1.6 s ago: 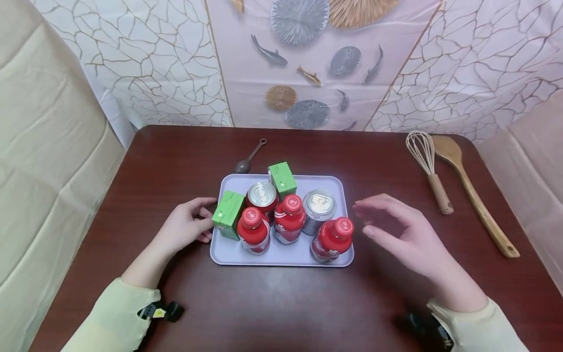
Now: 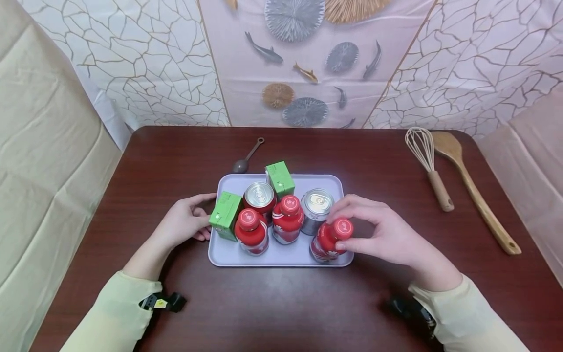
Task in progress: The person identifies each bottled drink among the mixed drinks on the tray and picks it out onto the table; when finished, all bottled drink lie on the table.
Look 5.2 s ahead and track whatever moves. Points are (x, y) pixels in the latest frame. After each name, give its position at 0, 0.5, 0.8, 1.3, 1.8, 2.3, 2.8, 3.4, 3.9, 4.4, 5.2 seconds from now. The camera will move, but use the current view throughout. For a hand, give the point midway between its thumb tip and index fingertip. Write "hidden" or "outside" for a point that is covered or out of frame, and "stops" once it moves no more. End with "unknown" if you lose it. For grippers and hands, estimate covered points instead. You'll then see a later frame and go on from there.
red drink bottle: (331, 240) (330, 240) (333, 239) (356, 221) (365, 198) (363, 176) (366, 169) (366, 169) (366, 170) (366, 169) (361, 168)
right hand: (337, 235) (338, 235) (342, 234) (366, 212) (373, 184) (373, 160) (376, 152) (378, 152) (377, 154) (379, 154) (362, 165)

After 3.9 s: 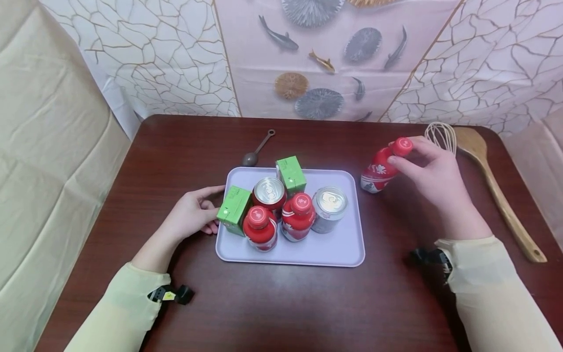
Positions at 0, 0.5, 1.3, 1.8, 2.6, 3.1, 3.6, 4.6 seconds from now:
red drink bottle: (297, 217) (297, 217) (297, 217) (297, 217) (297, 219) (297, 220) (298, 225) (325, 243)
right hand: (396, 151) (397, 151) (381, 164) (309, 207) (301, 212) (301, 212) (303, 215) (335, 232)

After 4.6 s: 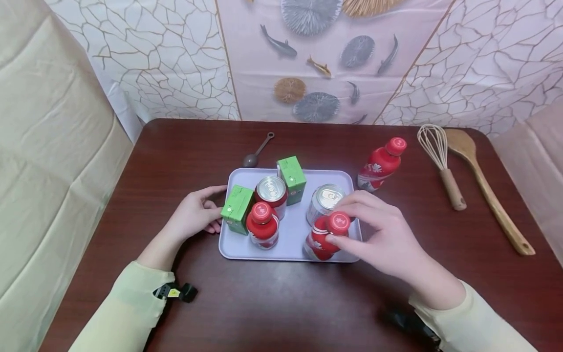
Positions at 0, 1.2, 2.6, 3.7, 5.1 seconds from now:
red drink bottle: (325, 238) (391, 202) (387, 195) stops
right hand: (334, 226) (407, 187) (403, 181) (394, 170) (269, 214)

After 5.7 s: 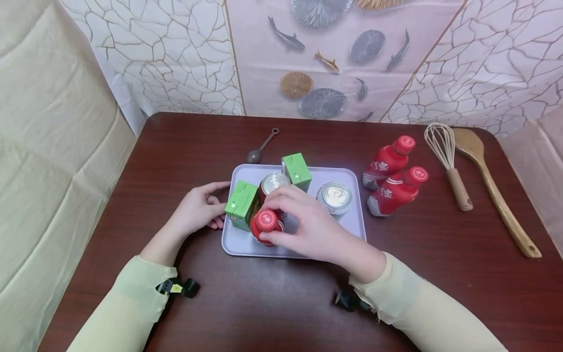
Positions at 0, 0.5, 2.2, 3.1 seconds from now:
red drink bottle: (267, 227) (274, 232) (386, 239) hidden
right hand: (267, 225) (274, 227) (400, 231) unknown

